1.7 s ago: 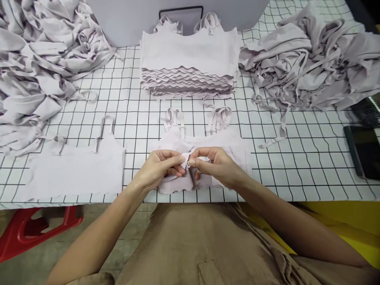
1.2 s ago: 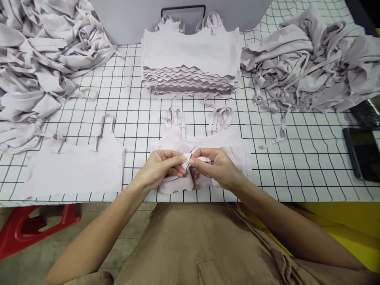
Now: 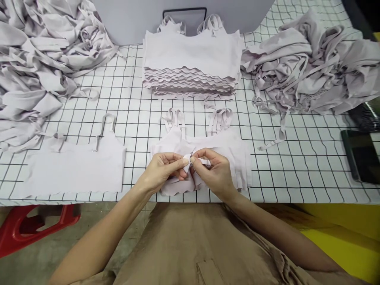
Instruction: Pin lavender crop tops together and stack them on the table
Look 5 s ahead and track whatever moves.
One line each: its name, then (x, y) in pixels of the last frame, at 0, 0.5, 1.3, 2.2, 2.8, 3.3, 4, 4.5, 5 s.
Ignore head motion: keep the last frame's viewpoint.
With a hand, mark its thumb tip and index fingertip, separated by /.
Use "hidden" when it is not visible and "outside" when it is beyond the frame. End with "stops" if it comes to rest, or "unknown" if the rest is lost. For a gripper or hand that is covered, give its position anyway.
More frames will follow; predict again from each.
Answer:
lavender crop top: (201, 169) (197, 165) (194, 166) (211, 165) (202, 163) (247, 174) (243, 176) (209, 167) (211, 166)
left hand: (193, 159)/(188, 165) (185, 179)/(176, 168) (158, 155)/(157, 157) (191, 147)/(197, 134) (215, 100)/(215, 102) (253, 72)/(242, 79) (250, 142)/(246, 132) (245, 193)/(234, 190) (233, 165)/(228, 165)
right hand: (190, 157)/(193, 162) (202, 150)/(197, 142) (225, 148)/(237, 158) (247, 107)/(239, 110) (238, 96)/(232, 98) (259, 74)/(242, 93) (267, 120)/(256, 121) (242, 176)/(236, 175) (238, 164)/(236, 167)

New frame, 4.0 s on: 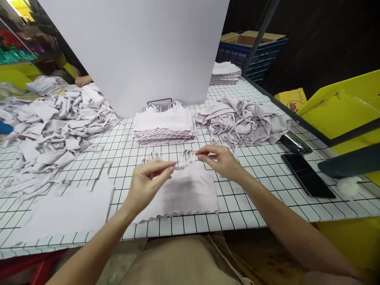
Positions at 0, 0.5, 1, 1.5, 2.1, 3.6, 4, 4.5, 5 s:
left hand: (175, 169)/(177, 164) (191, 208)/(191, 210) (186, 188)/(186, 190) (186, 181)/(184, 181) (188, 181)/(186, 183) (188, 180)/(186, 183) (188, 181)/(186, 183) (188, 182)/(187, 183) (188, 182)/(185, 180)
right hand: (196, 156)/(195, 157) (189, 195)/(192, 198) (187, 187)/(188, 190) (190, 173)/(190, 176) (187, 176)/(187, 180) (187, 177)/(187, 182) (188, 174)/(191, 182) (184, 170)/(192, 172) (187, 146)/(192, 150)

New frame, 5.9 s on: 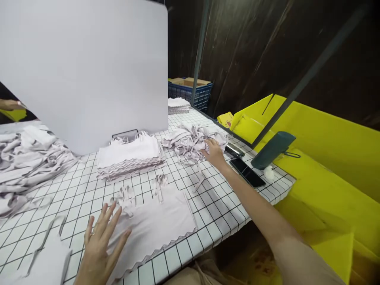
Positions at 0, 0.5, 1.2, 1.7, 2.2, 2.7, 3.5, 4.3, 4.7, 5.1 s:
lavender crop top: (209, 144) (207, 157) (170, 167) (142, 169) (141, 187) (137, 148) (118, 161) (124, 143) (145, 208) (151, 223)
lavender crop top: hidden (207, 182) (187, 184) stops
left hand: (123, 230)/(122, 207) (108, 231)/(112, 216) (148, 138)/(152, 145) (125, 170)/(129, 179) (123, 151)/(139, 145) (60, 131)/(88, 145) (34, 166)/(32, 175) (64, 144)/(50, 148) (99, 229)/(105, 230) (103, 268)/(119, 255)
right hand: (202, 154)/(201, 149) (207, 156)/(208, 159) (181, 141)/(180, 131) (140, 142)/(143, 145) (112, 130)/(129, 136) (155, 99)/(164, 102) (160, 115)/(164, 118) (163, 122)/(169, 119) (180, 190)/(180, 195) (185, 220)/(181, 214)

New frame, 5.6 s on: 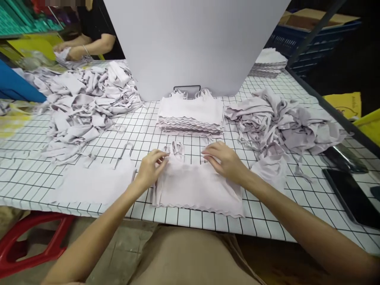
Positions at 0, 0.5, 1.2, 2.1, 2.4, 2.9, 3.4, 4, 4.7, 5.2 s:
left hand: (168, 161)/(170, 159) (173, 154)/(171, 156) (174, 154)/(172, 156) (173, 155)/(173, 156) (178, 155)/(180, 159) (179, 155)/(187, 155) (179, 165)/(179, 163) (179, 169)/(181, 173) (184, 171)/(183, 169) (188, 174)/(187, 175)
right hand: (206, 156)/(200, 156) (175, 152)/(176, 152) (182, 149)/(182, 150) (191, 141)/(200, 146) (188, 146)/(191, 152) (179, 165)/(184, 168) (179, 156)/(183, 160) (182, 168)/(173, 156) (188, 161)/(188, 164) (189, 168)/(189, 171)

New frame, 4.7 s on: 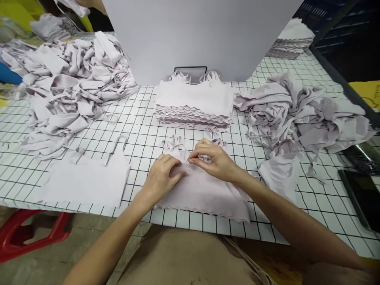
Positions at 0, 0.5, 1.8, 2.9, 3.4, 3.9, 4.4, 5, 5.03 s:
left hand: (184, 170)/(182, 167) (188, 172)/(187, 173) (188, 172)/(187, 174) (187, 172)/(187, 175) (189, 171)/(187, 176) (187, 172)/(187, 174) (185, 178)/(186, 159) (198, 149)/(202, 141) (201, 146)/(206, 139)
right hand: (189, 160)/(189, 164) (190, 166)/(189, 170) (189, 166)/(189, 172) (190, 167)/(189, 171) (192, 167)/(192, 175) (175, 133)/(188, 142) (193, 156)/(187, 141) (218, 136)/(220, 138) (215, 135)/(219, 136)

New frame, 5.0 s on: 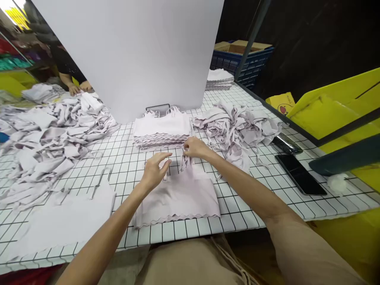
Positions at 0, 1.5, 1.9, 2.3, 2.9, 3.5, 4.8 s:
left hand: (170, 160)/(174, 155) (171, 175)/(169, 173) (178, 180)/(179, 188) (176, 187)/(178, 191) (184, 184)/(183, 184) (193, 183)/(190, 178) (193, 183)/(194, 184)
right hand: (183, 151)/(185, 151) (191, 154)/(186, 156) (191, 156)/(185, 158) (193, 156)/(187, 158) (184, 177)/(185, 180) (199, 164)/(200, 164) (193, 180)/(193, 182)

